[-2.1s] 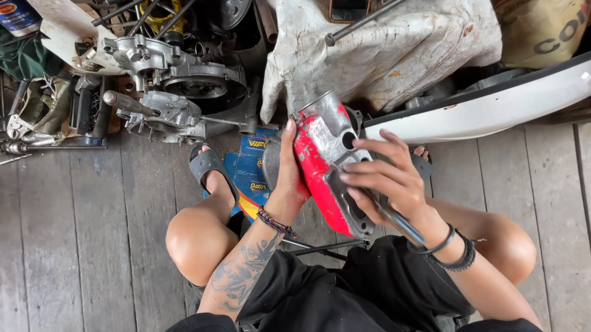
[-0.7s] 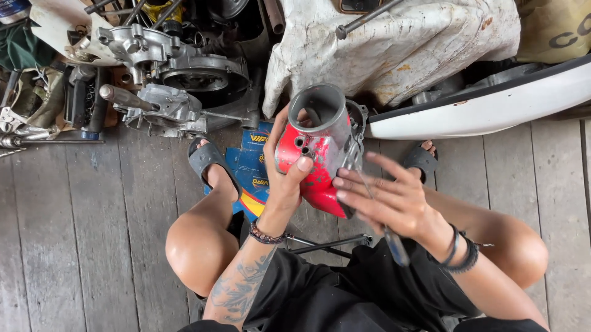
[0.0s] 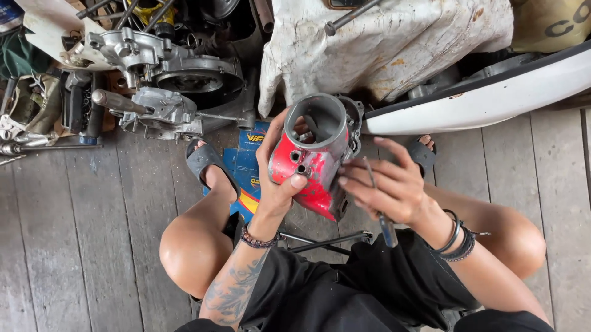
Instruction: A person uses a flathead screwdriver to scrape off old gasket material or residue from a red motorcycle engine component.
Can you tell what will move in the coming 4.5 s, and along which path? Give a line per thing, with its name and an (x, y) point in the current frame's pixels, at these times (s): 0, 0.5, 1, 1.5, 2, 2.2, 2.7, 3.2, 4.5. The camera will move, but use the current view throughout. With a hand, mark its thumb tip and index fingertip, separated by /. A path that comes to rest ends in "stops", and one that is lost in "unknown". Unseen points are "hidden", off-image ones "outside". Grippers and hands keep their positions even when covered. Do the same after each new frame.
red and grey metal engine housing: (315, 157) (322, 160) (334, 158) (336, 151) (335, 148) (335, 146) (333, 147) (332, 147) (321, 138)
flathead screwdriver: (380, 207) (435, 219) (392, 222) (381, 227) (393, 229) (385, 227) (381, 217) (382, 210) (391, 205)
left hand: (305, 175)/(282, 103) (302, 182)/(298, 104) (302, 168)/(314, 96) (302, 163)/(320, 91) (314, 160)/(313, 82) (318, 159)/(313, 88) (319, 150)/(310, 89) (320, 146)/(307, 88) (326, 159)/(289, 90)
right hand: (356, 202)/(338, 185) (418, 194)/(409, 179) (347, 191)/(351, 182) (348, 193)/(350, 194) (346, 185)/(361, 195) (342, 186)/(356, 197) (344, 175)/(358, 188) (345, 166)/(359, 183) (348, 159)/(367, 179)

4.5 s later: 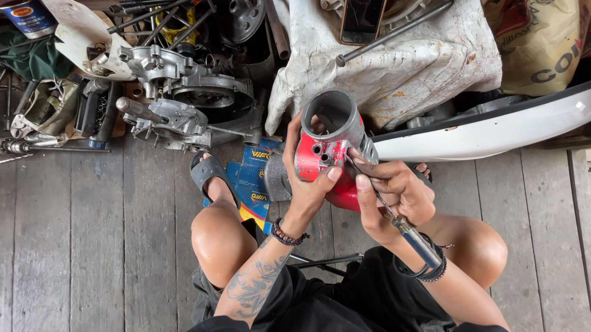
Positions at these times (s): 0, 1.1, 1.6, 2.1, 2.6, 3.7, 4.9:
red and grey metal engine housing: (332, 152) (332, 151) (334, 152) (332, 150) (322, 144) (323, 147) (317, 144)
flathead screwdriver: (393, 217) (390, 214) (389, 211) (394, 215) (398, 223) (392, 219) (383, 227)
left hand: (336, 171)/(307, 108) (331, 172)/(306, 109) (331, 173)/(306, 108) (329, 170)/(308, 110) (341, 177)/(288, 105) (348, 183)/(292, 114) (321, 167)/(281, 101)
right hand: (356, 172)/(372, 193) (359, 173)/(372, 192) (358, 171)/(373, 192) (356, 176)/(370, 193) (360, 183)/(373, 198) (362, 174)/(375, 193) (344, 190)/(358, 207)

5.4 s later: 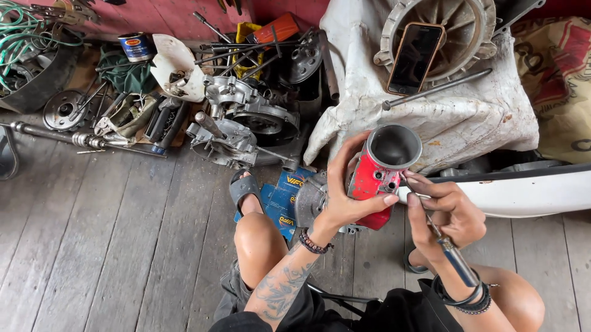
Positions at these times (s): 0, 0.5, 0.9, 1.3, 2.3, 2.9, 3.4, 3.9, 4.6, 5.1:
flathead screwdriver: (440, 238) (441, 244) (459, 258) (437, 253) (445, 252) (455, 253) (460, 254) (455, 237) (450, 258) (449, 264)
left hand: (395, 201)/(370, 134) (403, 199)/(371, 137) (401, 205)/(369, 140) (402, 203)/(366, 143) (402, 207)/(370, 143) (402, 208)/(370, 141) (402, 214)/(369, 142) (401, 216)/(367, 143) (391, 217)/(362, 140) (390, 218)/(365, 141)
right hand: (408, 191)/(418, 207) (404, 199)/(415, 216) (416, 215)/(431, 231) (405, 206)/(421, 228) (412, 202)/(428, 229) (412, 211)/(430, 230) (405, 214)/(418, 230) (414, 199)/(423, 215) (404, 222)/(422, 233) (405, 226)/(416, 239)

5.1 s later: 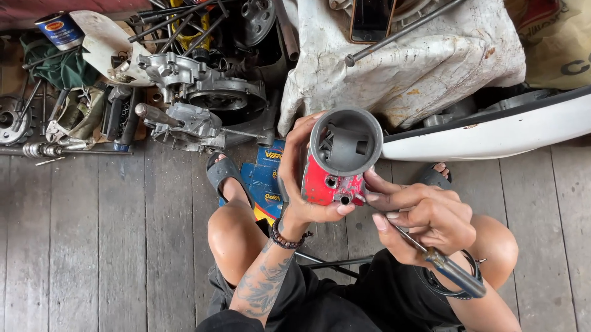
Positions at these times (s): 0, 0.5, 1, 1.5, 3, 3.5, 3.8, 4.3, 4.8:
flathead screwdriver: (426, 251) (405, 254) (400, 248) (395, 246) (403, 249) (404, 245) (416, 240) (420, 241) (425, 242)
left hand: (355, 210)/(317, 121) (355, 206)/(313, 120) (346, 204)/(317, 118) (334, 192)/(313, 114) (332, 193)/(331, 111) (342, 188)/(330, 110) (347, 191)/(332, 112) (344, 191)/(324, 110) (342, 195)/(329, 110)
right hand: (375, 214)/(389, 226) (363, 211)/(375, 230) (360, 207)/(373, 222) (358, 202)/(368, 218) (361, 208)/(374, 220) (365, 199)/(378, 219) (365, 195)/(383, 213) (365, 197)/(383, 215) (367, 203)/(387, 218)

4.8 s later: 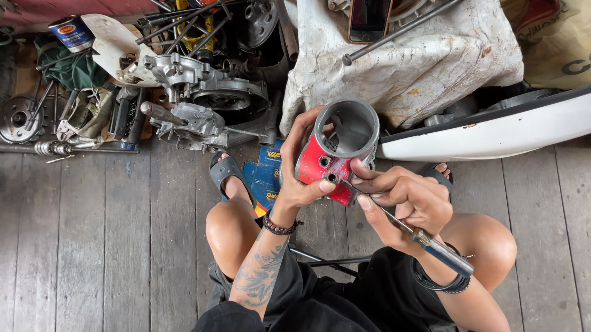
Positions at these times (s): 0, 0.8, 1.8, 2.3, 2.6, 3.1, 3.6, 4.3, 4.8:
red and grey metal engine housing: (338, 152) (340, 152) (316, 143) (313, 141) (313, 140) (315, 139) (312, 140) (311, 139) (329, 158)
flathead screwdriver: (412, 231) (419, 226) (367, 221) (377, 222) (381, 223) (367, 224) (370, 223) (375, 222) (444, 196)
left hand: (334, 187)/(322, 106) (337, 188)/(321, 107) (310, 158)/(275, 120) (313, 162)/(273, 118) (309, 163)/(273, 112) (310, 158)/(275, 108) (297, 154)/(271, 107) (294, 155)/(280, 103) (285, 149)/(308, 104)
right hand: (357, 195)/(377, 209) (362, 189)/(380, 203) (340, 181)/(350, 194) (344, 183)/(355, 194) (344, 185)/(354, 197) (344, 177)/(349, 195) (337, 179)/(350, 192) (339, 187)/(351, 201) (424, 160)/(418, 163)

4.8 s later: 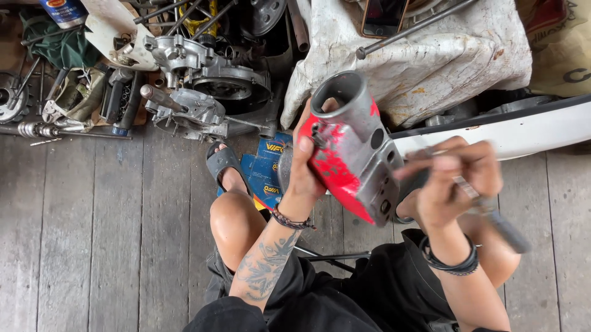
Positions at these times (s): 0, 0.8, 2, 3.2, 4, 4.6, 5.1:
red and grey metal engine housing: (351, 150) (373, 156) (411, 180) (456, 144) (458, 146) (456, 151) (465, 148)
flathead screwdriver: (471, 194) (442, 196) (476, 227) (512, 211) (521, 220) (519, 223) (530, 224)
left hand: (308, 139)/(330, 94) (371, 141)/(339, 98) (417, 229)/(449, 190) (391, 212)/(400, 195) (436, 231)/(457, 188) (435, 200)/(432, 192) (363, 114)/(382, 114)
right hand: (455, 156)/(443, 160) (400, 172)/(410, 142) (434, 193)/(436, 165) (494, 163)/(495, 143) (505, 179)/(493, 160) (505, 182)/(493, 149) (513, 180)/(492, 155)

